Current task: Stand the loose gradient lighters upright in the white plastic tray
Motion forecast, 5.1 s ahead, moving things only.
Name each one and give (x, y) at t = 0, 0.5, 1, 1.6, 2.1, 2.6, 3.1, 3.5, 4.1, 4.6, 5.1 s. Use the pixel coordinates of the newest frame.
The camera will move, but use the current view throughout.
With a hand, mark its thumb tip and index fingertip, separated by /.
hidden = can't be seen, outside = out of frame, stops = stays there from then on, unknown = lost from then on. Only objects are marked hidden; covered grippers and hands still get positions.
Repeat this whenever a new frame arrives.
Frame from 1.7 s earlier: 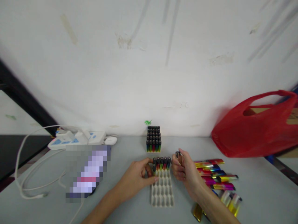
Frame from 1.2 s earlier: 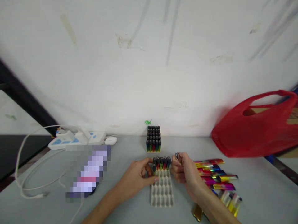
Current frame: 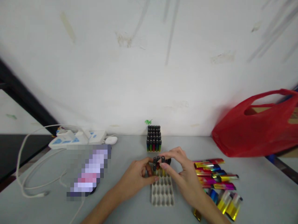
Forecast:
gold gradient lighter: (163, 166) (158, 170) stops
red gradient lighter: hidden hidden hidden hidden hidden hidden (174, 150) (174, 154) (177, 150) (180, 159) (178, 161)
left hand: (159, 179)/(158, 167) (160, 179)/(157, 170) (161, 178)/(157, 170) (160, 179)/(157, 170) (160, 179)/(154, 172) stops
right hand: (162, 162)/(159, 157) (157, 170)/(156, 164) (154, 175)/(156, 166) (161, 166)/(159, 165) (181, 152)/(190, 149) (187, 150)/(196, 152) (178, 160)/(169, 160) (178, 156)/(172, 156) (177, 153)/(173, 153) (175, 149)/(181, 165) (174, 154)/(180, 167)

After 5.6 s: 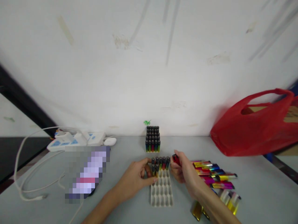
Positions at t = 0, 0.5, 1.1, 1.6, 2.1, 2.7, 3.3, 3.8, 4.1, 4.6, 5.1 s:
red gradient lighter: (176, 161) (176, 161) (177, 155) (171, 162) (161, 168) (160, 169) stops
green gradient lighter: (197, 211) (197, 211) (197, 211) (197, 211) (197, 211) (197, 211) (197, 211) (197, 211) (197, 211) (197, 207) (190, 204)
magenta gradient lighter: hidden hidden hidden hidden hidden hidden hidden hidden hidden (190, 160) (178, 151)
bunch of colorful gradient lighters: (217, 184) (217, 184) (217, 184) (217, 184) (217, 184) (217, 184) (217, 184) (217, 184) (217, 184) (205, 180) (188, 171)
right hand: (171, 151)/(178, 167) (172, 153)/(178, 167) (178, 145)/(173, 156) (170, 153)/(166, 154) (158, 169)/(157, 163) (157, 171)/(159, 169) (159, 170)/(160, 169) (166, 156)/(164, 160) (181, 160)/(184, 149) (187, 184)/(193, 161) (179, 183)/(179, 156)

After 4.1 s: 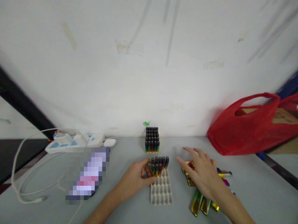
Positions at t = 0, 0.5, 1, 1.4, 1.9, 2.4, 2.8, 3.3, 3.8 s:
green gradient lighter: (197, 203) (196, 204) (190, 202) (189, 205) (189, 205) (187, 214) (191, 198) (178, 149) (183, 158)
magenta gradient lighter: hidden (189, 160) (177, 151) (173, 150) (172, 155) stops
bunch of colorful gradient lighters: (210, 182) (203, 178) (187, 169) (185, 166) (185, 172) (188, 170) stops
right hand: (181, 159)/(183, 150) (186, 184)/(192, 161) (179, 182)/(179, 156) (178, 178)/(174, 154) (185, 187)/(178, 166) (187, 219)/(185, 211) (185, 202)/(187, 203) (178, 150)/(173, 147) (181, 155)/(180, 164)

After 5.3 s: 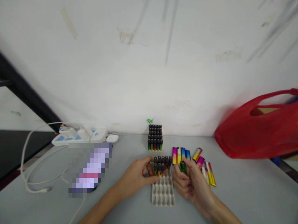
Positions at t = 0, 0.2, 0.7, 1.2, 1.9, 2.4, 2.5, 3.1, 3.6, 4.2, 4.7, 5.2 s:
green gradient lighter: (183, 168) (183, 168) (182, 169) (171, 168) (168, 171) stops
silver-gold gradient lighter: (197, 154) (197, 154) (197, 154) (197, 154) (197, 154) (197, 154) (197, 154) (198, 153) (198, 153) (199, 146) (200, 151) (193, 156)
right hand: (181, 157)/(185, 178) (180, 159)/(184, 179) (182, 156)/(175, 171) (173, 167)/(169, 163) (167, 175)/(166, 168) (168, 172)/(167, 165) (169, 171)/(167, 164) (190, 155)/(193, 148) (197, 151)/(205, 151) (199, 143)/(198, 147) (197, 144)/(193, 147) (194, 146)/(195, 167)

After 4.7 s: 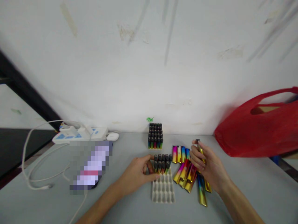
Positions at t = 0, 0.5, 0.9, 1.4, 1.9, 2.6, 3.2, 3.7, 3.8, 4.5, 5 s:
silver-gold gradient lighter: (200, 149) (193, 154) (192, 158) (189, 159) (188, 160) (186, 161) (174, 169) (173, 168) stops
right hand: (197, 142)/(193, 145) (194, 144)/(195, 165) (189, 150)/(196, 168) (188, 150)/(191, 171) (184, 153)/(191, 172) (185, 150)/(177, 159) (176, 164)/(172, 163) (176, 169)/(170, 166) (175, 169)/(170, 167) (181, 158)/(177, 155) (175, 164)/(172, 149)

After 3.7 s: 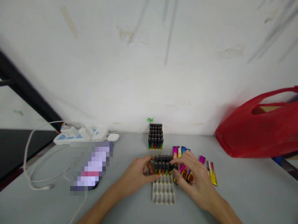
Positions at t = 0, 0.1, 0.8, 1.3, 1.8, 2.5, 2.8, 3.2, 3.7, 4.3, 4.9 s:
white plastic tray: (163, 185) (163, 185) (163, 185) (163, 185) (163, 185) (163, 185) (163, 185) (163, 185) (164, 186) (163, 179) (163, 181)
magenta gradient lighter: (176, 152) (176, 152) (176, 152) (176, 152) (174, 154) (176, 159) (175, 157) (185, 153) (190, 156) (191, 154) (190, 153)
left hand: (161, 178)/(157, 169) (161, 178)/(156, 170) (161, 178)/(156, 169) (161, 178)/(157, 169) (161, 178)/(157, 168) (161, 179)/(158, 167) (161, 178)/(158, 165) (160, 178)/(154, 168) (160, 193)/(158, 164) (162, 183)/(150, 170) (159, 193)/(150, 161)
right hand: (176, 169)/(170, 166) (176, 170)/(171, 167) (181, 159)/(177, 156) (175, 164)/(172, 150) (176, 164)/(172, 159) (179, 164)/(173, 157) (176, 159)/(178, 152) (187, 148)/(186, 144) (190, 148)/(184, 143) (192, 147)/(185, 144) (193, 146)/(190, 160)

